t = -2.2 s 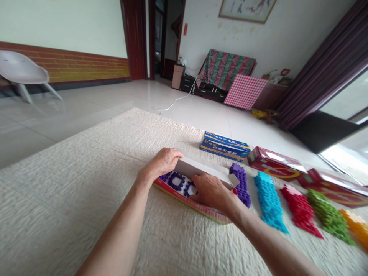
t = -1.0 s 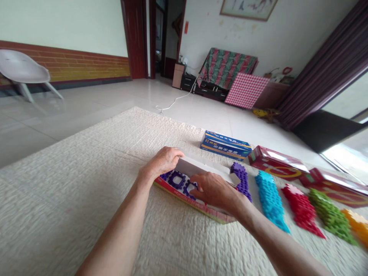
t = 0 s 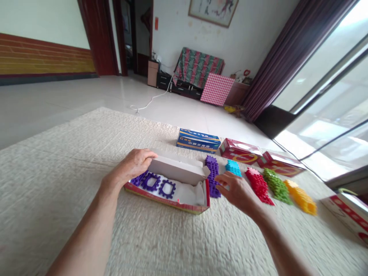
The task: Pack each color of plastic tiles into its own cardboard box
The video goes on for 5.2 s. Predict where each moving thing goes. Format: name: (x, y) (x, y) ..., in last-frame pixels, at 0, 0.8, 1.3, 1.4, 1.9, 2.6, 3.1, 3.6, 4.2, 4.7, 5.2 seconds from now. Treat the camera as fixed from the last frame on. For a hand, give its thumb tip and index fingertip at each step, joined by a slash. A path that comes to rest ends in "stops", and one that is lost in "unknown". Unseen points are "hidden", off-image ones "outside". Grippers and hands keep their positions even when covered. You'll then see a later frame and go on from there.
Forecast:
purple window-pattern tile: hidden (216, 193) (217, 206) (216, 205) (217, 205) (174, 180) (169, 185) stops
purple window-pattern tile: hidden hidden hidden hidden hidden hidden hidden hidden hidden (216, 187) (218, 202)
right hand: (220, 181)/(216, 181) (224, 190)/(218, 186) (226, 205)/(222, 202) (228, 207)/(221, 200) (218, 211)/(215, 204) (178, 187)/(177, 178) (170, 192)/(170, 185) (168, 194)/(168, 187) (200, 172)/(200, 176) (218, 193)/(214, 179) (217, 206)/(216, 193)

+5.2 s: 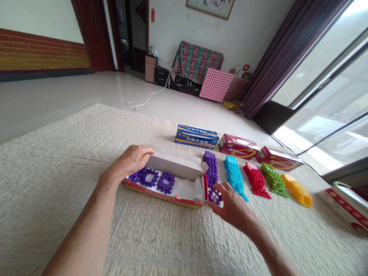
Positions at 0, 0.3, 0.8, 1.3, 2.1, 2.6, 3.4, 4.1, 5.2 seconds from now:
purple window-pattern tile: (216, 196) (214, 201) (215, 204) (197, 182) (183, 188) (183, 187) (183, 187) (183, 187) hidden
purple window-pattern tile: hidden hidden hidden hidden hidden (213, 180) (213, 193) (213, 197) (182, 186)
right hand: (215, 200)/(213, 188) (222, 210)/(211, 193) (226, 210)/(205, 197) (205, 186)/(189, 174) (193, 185)/(178, 188) (220, 181)/(214, 172) (220, 189)/(218, 190) (220, 202)/(205, 197) (187, 190)/(176, 182)

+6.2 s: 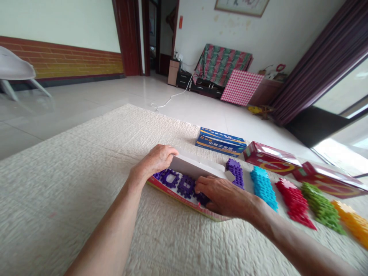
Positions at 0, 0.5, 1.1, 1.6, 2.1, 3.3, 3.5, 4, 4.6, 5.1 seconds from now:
solid purple tile: hidden hidden (236, 188) (238, 207) (238, 209) (203, 195) stops
purple cut-out tile: hidden hidden hidden hidden hidden hidden hidden (236, 188) (233, 201) (243, 196)
right hand: (209, 201)/(201, 198) (237, 178)/(229, 176) (240, 193)/(237, 181) (250, 204)/(244, 201) (240, 217)/(236, 204) (243, 183)/(241, 181) (253, 180)/(249, 179) (241, 186)/(237, 180) (241, 200)/(240, 199) (249, 203)/(246, 198)

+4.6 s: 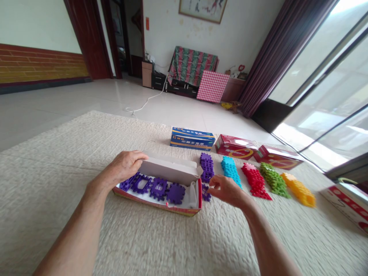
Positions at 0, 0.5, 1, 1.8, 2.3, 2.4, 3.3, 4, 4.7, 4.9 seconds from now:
purple cut-out tile: (206, 192) (213, 186) (147, 181) (141, 184) stops
purple cut-out tile: hidden hidden hidden hidden (207, 176) (207, 176) (208, 191) (160, 186) (157, 189) (157, 189)
left hand: (140, 160)/(149, 161) (137, 159)/(149, 158) (136, 156)/(148, 153) (137, 157)/(148, 154) stops
right hand: (211, 190)/(210, 189) (217, 191)/(215, 187) (154, 186)/(151, 183) (210, 164)/(211, 166) (211, 176)/(208, 168) (211, 176)/(208, 169) (209, 196)/(206, 190) (162, 193)/(161, 186) (197, 165)/(197, 167) (215, 167)/(212, 165)

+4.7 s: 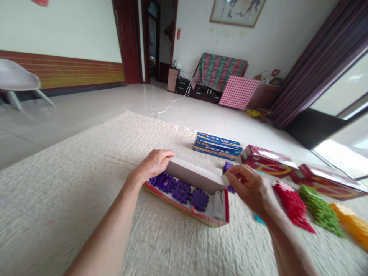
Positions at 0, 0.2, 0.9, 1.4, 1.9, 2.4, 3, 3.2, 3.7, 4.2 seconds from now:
purple open-frame tile: hidden hidden (233, 190) (232, 201) (219, 186) (201, 199) stops
purple open-frame tile: hidden hidden hidden hidden hidden hidden (233, 182) (233, 181) (235, 181) (213, 177)
right hand: (227, 175)/(226, 177) (244, 180)/(241, 178) (239, 188)/(236, 184) (237, 209)/(231, 200) (227, 199)/(227, 190) (213, 208)/(212, 197) (243, 180)/(238, 175) (236, 182)/(233, 174) (237, 180)/(234, 176) (219, 175)/(220, 174)

